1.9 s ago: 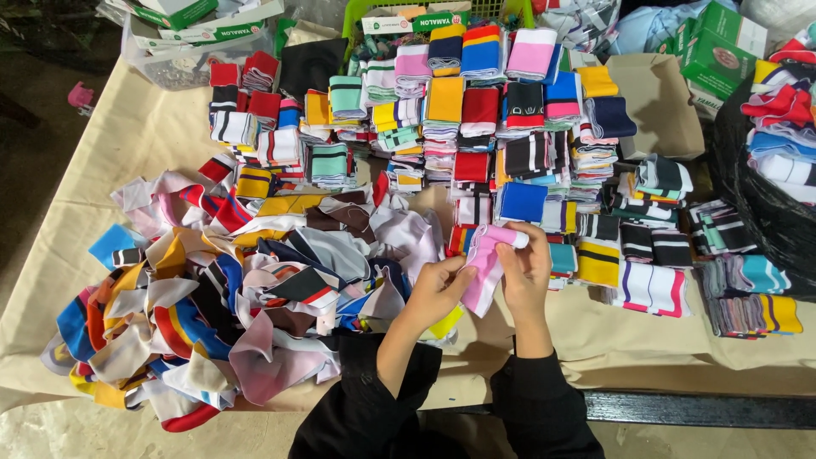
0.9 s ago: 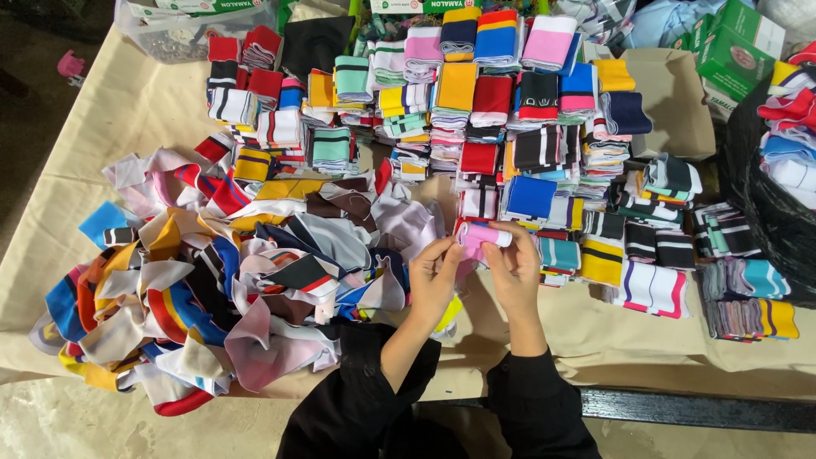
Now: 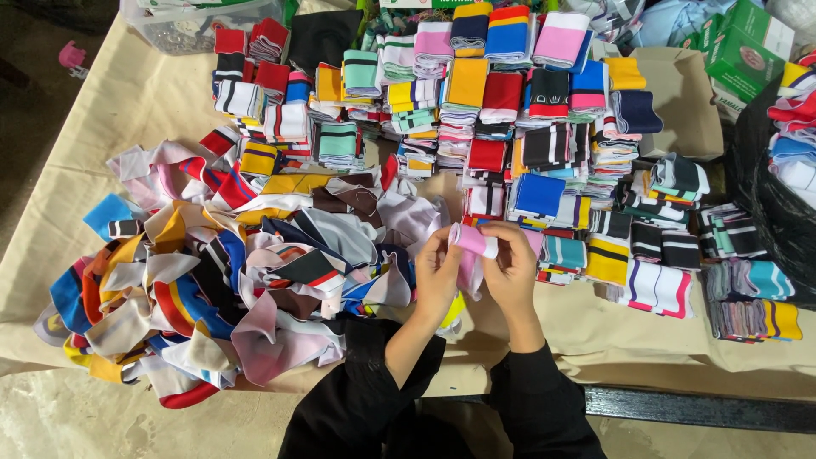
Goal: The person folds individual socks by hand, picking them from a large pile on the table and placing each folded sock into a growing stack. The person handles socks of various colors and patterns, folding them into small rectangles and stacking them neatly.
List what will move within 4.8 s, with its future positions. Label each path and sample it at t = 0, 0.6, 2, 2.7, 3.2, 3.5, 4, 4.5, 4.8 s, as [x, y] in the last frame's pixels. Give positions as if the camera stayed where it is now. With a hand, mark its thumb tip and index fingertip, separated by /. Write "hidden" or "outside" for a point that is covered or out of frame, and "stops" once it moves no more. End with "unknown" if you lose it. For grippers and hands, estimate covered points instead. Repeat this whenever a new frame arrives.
pink sock with white edge: [472, 245] [462, 240] [464, 236] [472, 248] [467, 247] [454, 239] [450, 239] [447, 236] [444, 238]
left hand: [459, 235]/[463, 225] [453, 238]/[460, 225] [460, 242]/[459, 219] [460, 234]/[461, 223] [458, 244]/[468, 225] [451, 243]/[454, 220] [461, 244]/[448, 217] [452, 239]/[442, 216] [450, 241]/[440, 219]
right hand: [482, 236]/[481, 230] [485, 244]/[485, 207] [466, 249]/[485, 222] [482, 240]/[476, 231] [498, 239]/[476, 226] [464, 259]/[477, 211] [467, 257]/[472, 213] [462, 248]/[479, 227] [460, 245]/[466, 241]

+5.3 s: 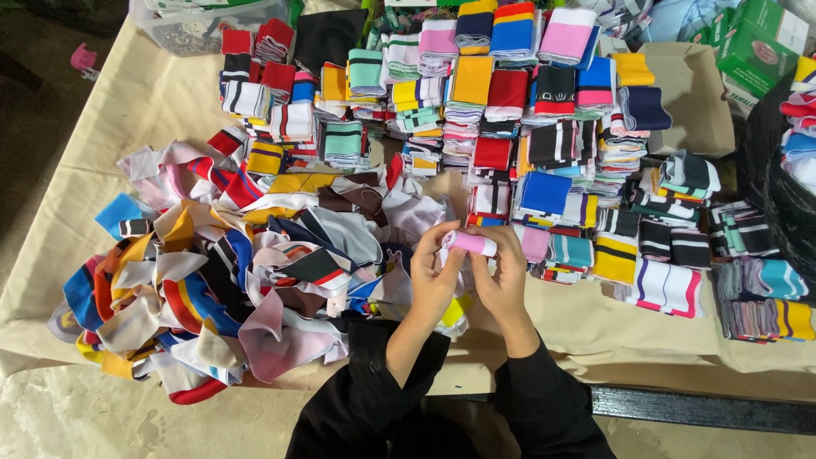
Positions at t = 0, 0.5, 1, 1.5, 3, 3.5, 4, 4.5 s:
pink sock with white edge: [471, 244] [470, 233] [463, 241] [462, 233] [515, 241] [598, 244] [584, 243] [497, 227]
left hand: [460, 245]/[454, 220] [465, 238]/[448, 209] [429, 230]/[446, 214] [456, 235]/[442, 208] [472, 234]/[475, 224] [442, 232]/[449, 225] [444, 234]/[447, 223] [478, 232]/[470, 210]
right hand: [472, 242]/[471, 226] [470, 243]/[474, 227] [483, 243]/[469, 236] [479, 252]/[489, 220] [528, 246]/[526, 237] [613, 248]/[615, 244] [601, 247]/[603, 241] [510, 234]/[511, 228]

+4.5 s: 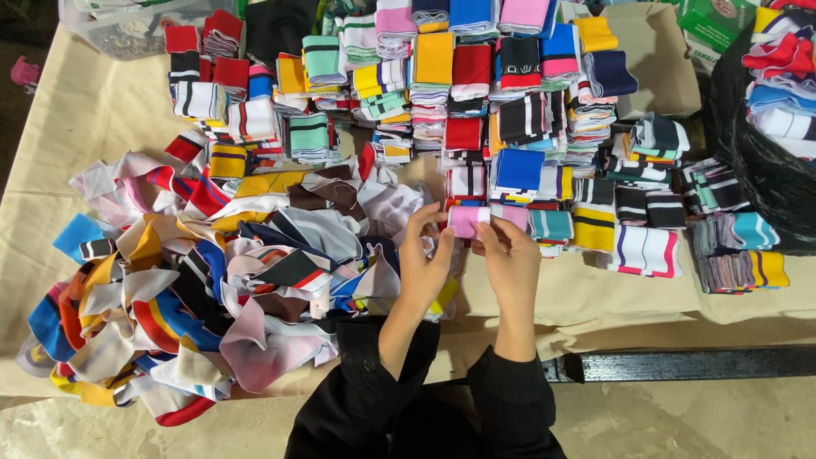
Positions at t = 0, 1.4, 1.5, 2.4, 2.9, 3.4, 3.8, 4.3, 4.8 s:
white sock with orange and dark green stripes: hidden hidden hidden hidden [324, 284] [336, 279] [353, 274] [349, 285] [307, 303]
black and white sock with red-orange stripe: [293, 270] [293, 270] [293, 270] [293, 270] [434, 275] [413, 293] [395, 309] [386, 326] [386, 326]
left hand: [449, 226]/[439, 205] [460, 235]/[444, 206] [461, 238]/[447, 207] [390, 256]/[372, 233] [456, 272]/[452, 236] [437, 270]/[425, 234] [408, 309]/[400, 281] [298, 320]/[273, 295] [421, 249]/[413, 222]
right hand: [483, 225]/[483, 218] [503, 243]/[517, 227] [504, 238]/[514, 224] [478, 260]/[460, 247] [448, 276]/[449, 267] [462, 258]/[461, 245] [471, 251]/[475, 240] [448, 260]/[454, 246] [421, 302]/[427, 272]

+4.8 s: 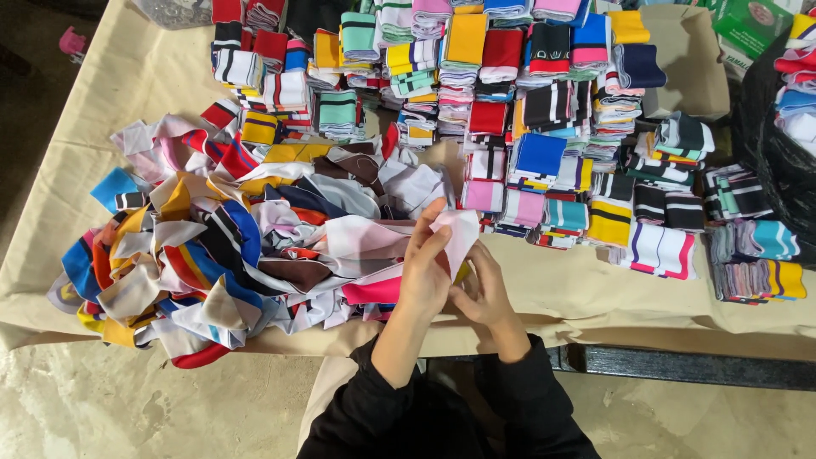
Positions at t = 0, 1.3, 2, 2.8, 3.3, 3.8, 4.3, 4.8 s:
white and pale pink sock with crimson panel: [449, 240] [415, 225] [452, 240] [434, 235] [441, 240] [432, 237] [452, 240] [499, 240]
left hand: [446, 232]/[441, 205] [353, 171]/[342, 145] [419, 218]/[418, 183] [417, 219]/[401, 188] [434, 245]/[435, 212] [456, 260]/[453, 226] [469, 254]/[437, 209] [483, 282]/[486, 284]
right hand: [443, 282]/[450, 255] [503, 278]/[505, 263] [495, 256]/[488, 250] [462, 258]/[465, 263] [458, 263]/[453, 261] [465, 244]/[463, 241] [469, 247]/[469, 230] [529, 189]/[521, 186]

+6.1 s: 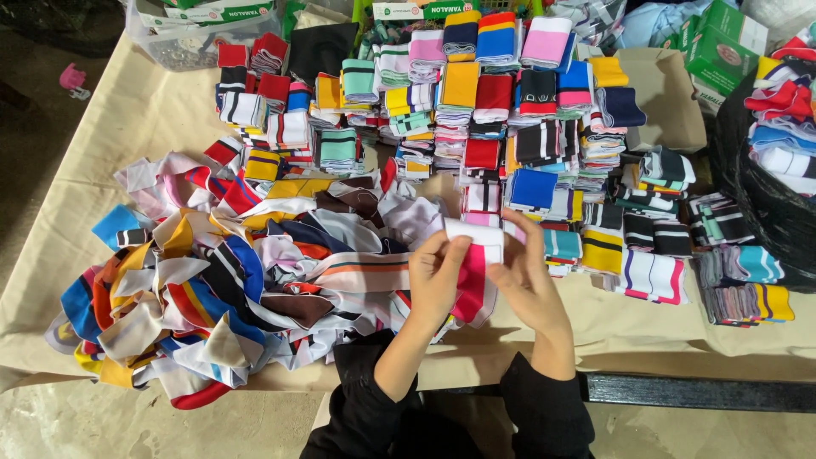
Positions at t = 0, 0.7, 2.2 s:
left hand: [466, 239]/[471, 239] [452, 227]/[457, 226] [468, 236]/[473, 232]
right hand: [492, 263]/[499, 214] [484, 254]/[486, 234] [475, 251]/[472, 246]

